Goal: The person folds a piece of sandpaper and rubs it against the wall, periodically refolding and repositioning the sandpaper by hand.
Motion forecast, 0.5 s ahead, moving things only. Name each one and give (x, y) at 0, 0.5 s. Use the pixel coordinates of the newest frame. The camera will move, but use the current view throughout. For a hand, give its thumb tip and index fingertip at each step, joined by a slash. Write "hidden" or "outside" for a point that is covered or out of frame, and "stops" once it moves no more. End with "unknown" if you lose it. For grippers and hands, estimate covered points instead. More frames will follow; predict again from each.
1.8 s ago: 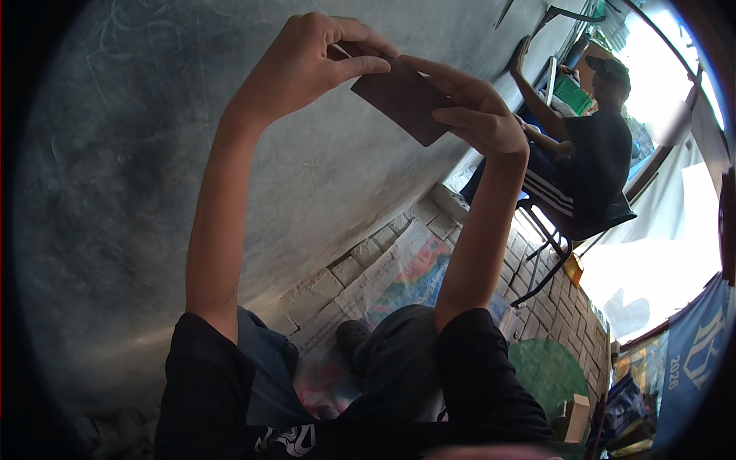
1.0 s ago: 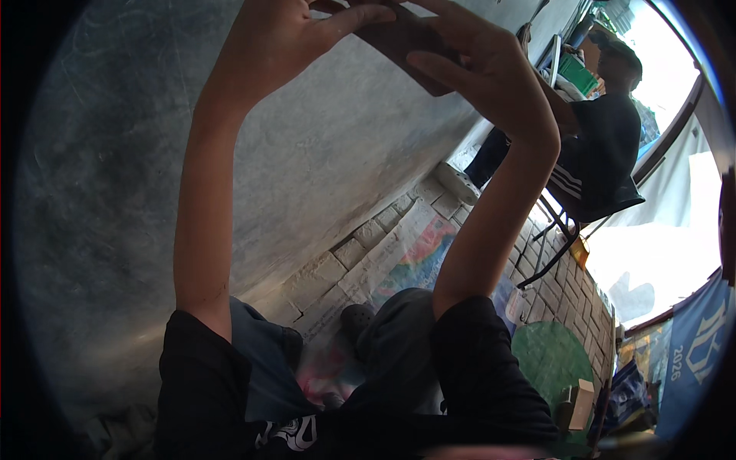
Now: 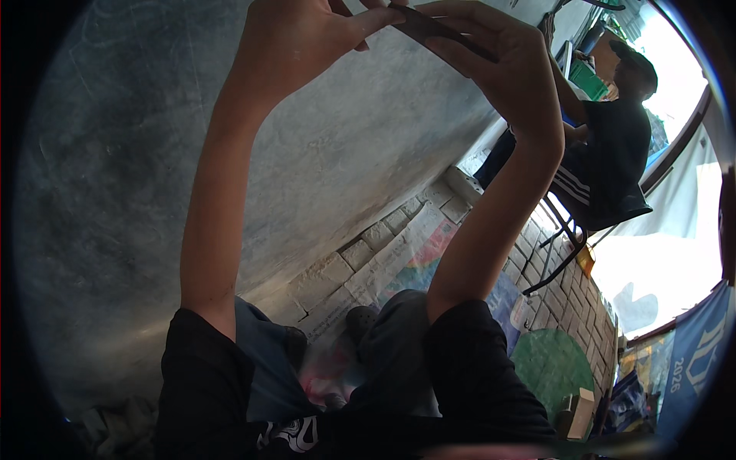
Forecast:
folded brown sandpaper: (435, 30) (441, 16)
left hand: (398, 12)/(394, 2) outside/(357, 1)
right hand: (429, 39)/(420, 11) (454, 39)/(461, 5)

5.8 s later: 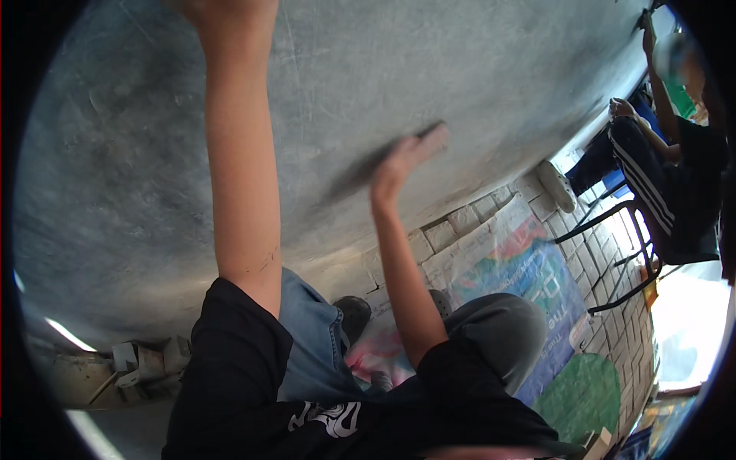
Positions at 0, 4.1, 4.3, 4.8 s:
folded brown sandpaper: (428, 133) (389, 228) (427, 204) (441, 161)
right hand: (431, 121)/(449, 113) (394, 220)/(395, 214) (429, 205)/(430, 197) (461, 166)/(443, 147)

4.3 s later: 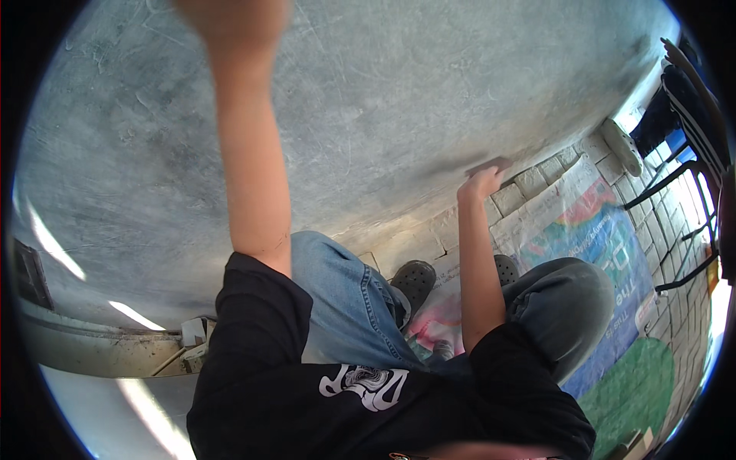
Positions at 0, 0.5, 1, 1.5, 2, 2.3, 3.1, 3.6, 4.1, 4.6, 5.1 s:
folded brown sandpaper: (490, 166) (487, 112) (464, 95) (444, 107) (374, 138) (374, 134) (464, 99) (476, 97) (490, 101) stops
right hand: (492, 166)/(493, 158) (510, 117)/(489, 99) (451, 120)/(446, 99) (439, 115)/(440, 81) (378, 166)/(366, 124) (386, 164)/(364, 118) (456, 116)/(461, 87) (485, 119)/(479, 87) (519, 99)/(503, 89) (513, 94)/(511, 92) (515, 94)/(511, 93)

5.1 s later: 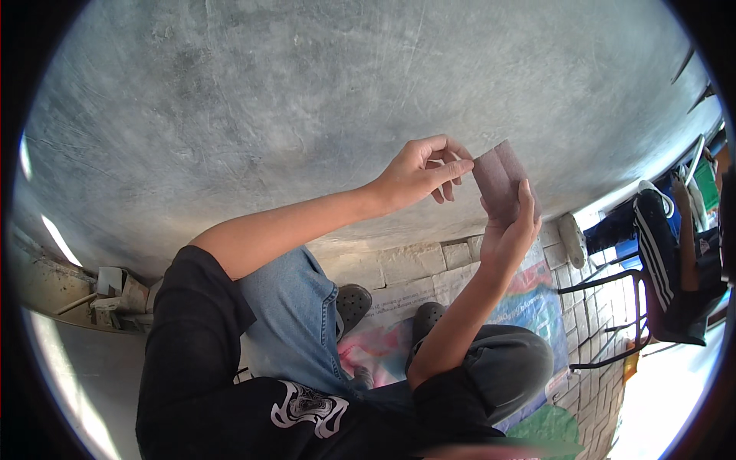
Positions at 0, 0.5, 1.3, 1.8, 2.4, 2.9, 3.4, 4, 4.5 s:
folded brown sandpaper: (503, 181) (503, 178) (503, 176) (492, 176) (483, 172) (454, 159) (505, 157) (532, 169) (522, 159)
left hand: (472, 164)/(468, 170) (467, 162)/(459, 166) (468, 160)/(460, 161) (472, 163)/(471, 149) (462, 164)/(456, 140) (404, 314)/(398, 301) (394, 322)/(400, 294) (412, 342)/(408, 312) (422, 379)/(420, 347)
right hand: (526, 181)/(519, 176) (518, 181)/(513, 174) (513, 179)/(509, 173) (513, 179)/(504, 172) (499, 178)/(495, 168) (455, 174)/(485, 148) (486, 149)/(517, 144) (491, 138)/(490, 141) (504, 147)/(512, 140)

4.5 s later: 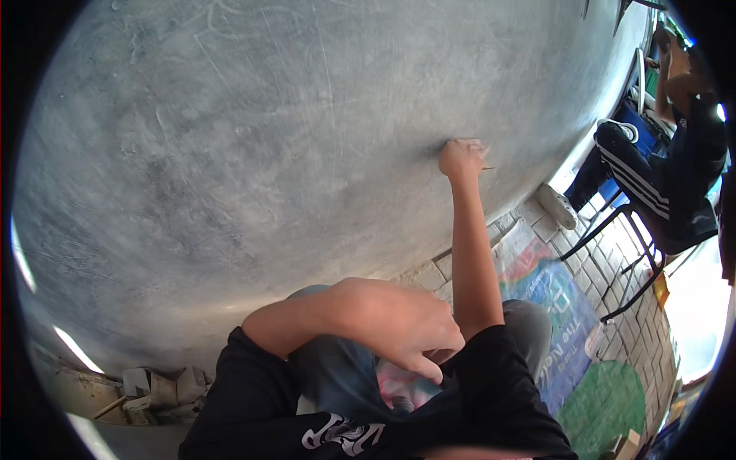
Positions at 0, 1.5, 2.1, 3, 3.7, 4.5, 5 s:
folded brown sandpaper: (474, 155) (499, 81) (517, 87) (512, 78) (512, 92) (512, 71) hidden
left hand: (437, 379)/(427, 353) (449, 329)/(441, 315) (450, 331)/(438, 316) (453, 324)/(436, 309) (456, 327)/(437, 309) (454, 323)/(435, 307) (450, 313)/(458, 285)
right hand: (453, 151)/(460, 142) (501, 89)/(499, 83) (510, 93)/(510, 85) (506, 90)/(505, 85) (508, 97)/(507, 88) (508, 57)/(522, 46) (545, 64)/(539, 51)

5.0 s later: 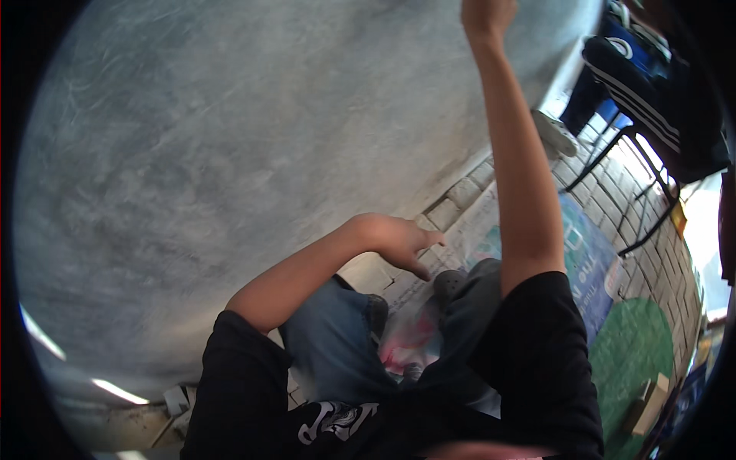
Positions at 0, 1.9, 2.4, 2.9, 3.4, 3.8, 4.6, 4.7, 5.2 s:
folded brown sandpaper: hidden hidden hidden hidden hidden (430, 18) (427, 12) (431, 8) (448, 3)
left hand: (429, 282)/(439, 245) (434, 290)/(442, 263) (433, 288)/(440, 260) stops

